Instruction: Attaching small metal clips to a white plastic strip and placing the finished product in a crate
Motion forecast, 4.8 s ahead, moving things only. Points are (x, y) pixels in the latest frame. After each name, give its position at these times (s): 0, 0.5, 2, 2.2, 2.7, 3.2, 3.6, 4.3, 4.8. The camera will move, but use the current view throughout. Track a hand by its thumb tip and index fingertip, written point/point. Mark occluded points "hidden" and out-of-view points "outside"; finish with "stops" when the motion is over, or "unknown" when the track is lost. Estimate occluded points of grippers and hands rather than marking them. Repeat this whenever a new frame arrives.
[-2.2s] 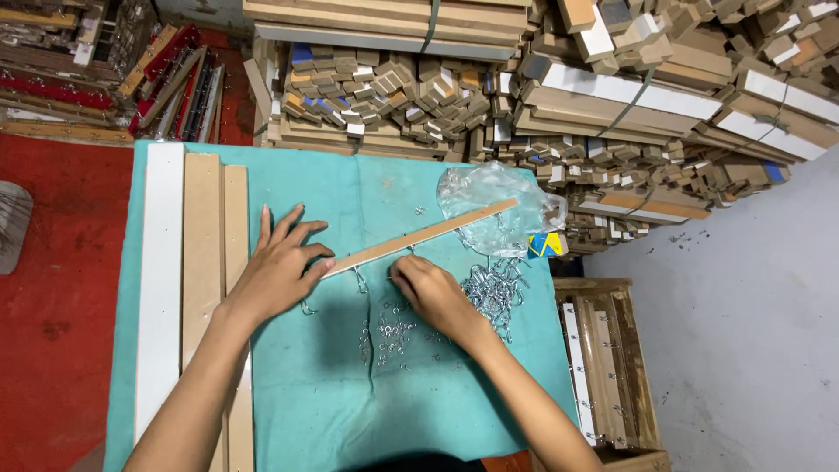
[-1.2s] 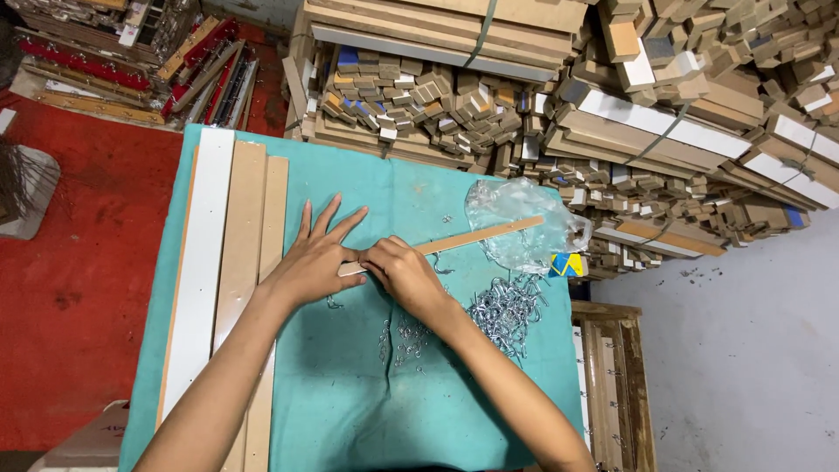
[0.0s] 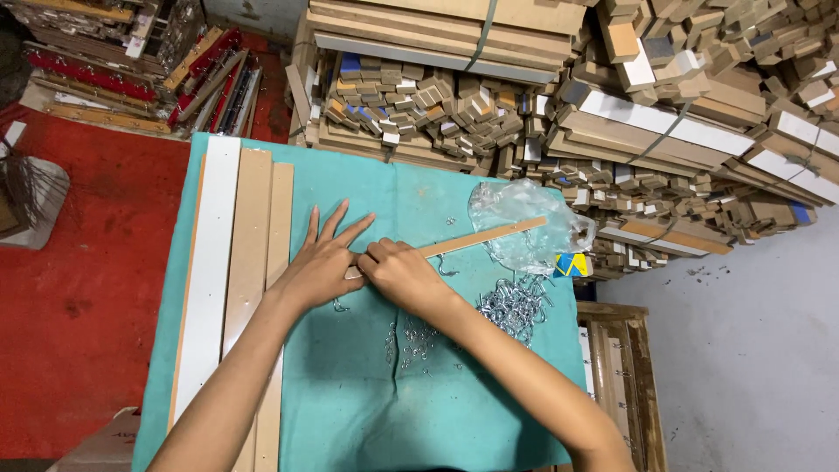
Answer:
left hand: (364, 284)/(366, 271) (359, 281)/(361, 249) (364, 285)/(369, 233) (365, 284)/(370, 234) (366, 284)/(369, 233) (367, 282)/(370, 232) (365, 280)/(369, 233) (367, 282)/(362, 227) (364, 280)/(363, 228)

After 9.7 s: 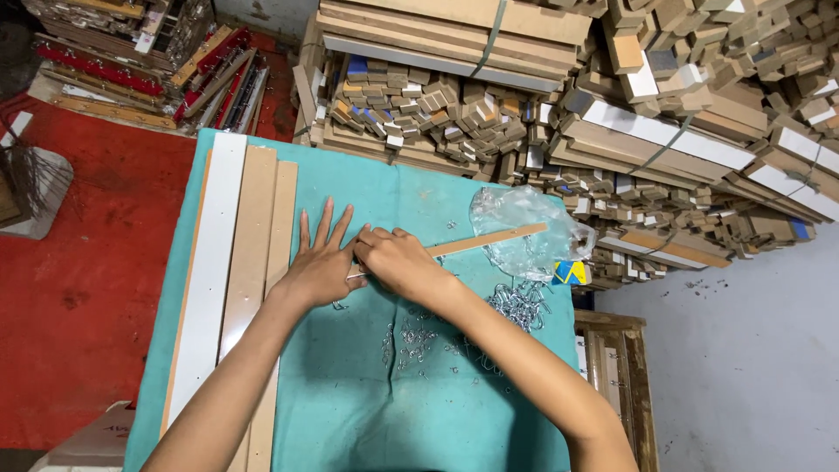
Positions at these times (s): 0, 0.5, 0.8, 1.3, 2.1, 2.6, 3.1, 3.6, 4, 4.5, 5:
left hand: (368, 286)/(366, 228) (368, 285)/(366, 228) (363, 282)/(367, 228) (368, 282)/(368, 228) (371, 288)/(376, 248) (383, 278)/(385, 266) (382, 264)/(385, 261) (382, 256)/(382, 253) (378, 258)/(383, 257) (371, 254)/(380, 250) (374, 250)/(374, 253)
right hand: (367, 264)/(364, 256) (367, 264)/(365, 259) (371, 262)/(367, 260) (371, 266)/(367, 262) (364, 268)/(367, 268) (386, 269)/(388, 267) (466, 261)/(458, 239) (441, 272)/(455, 281) (435, 273)/(456, 270) (337, 294)/(354, 302) (334, 297)/(356, 295)

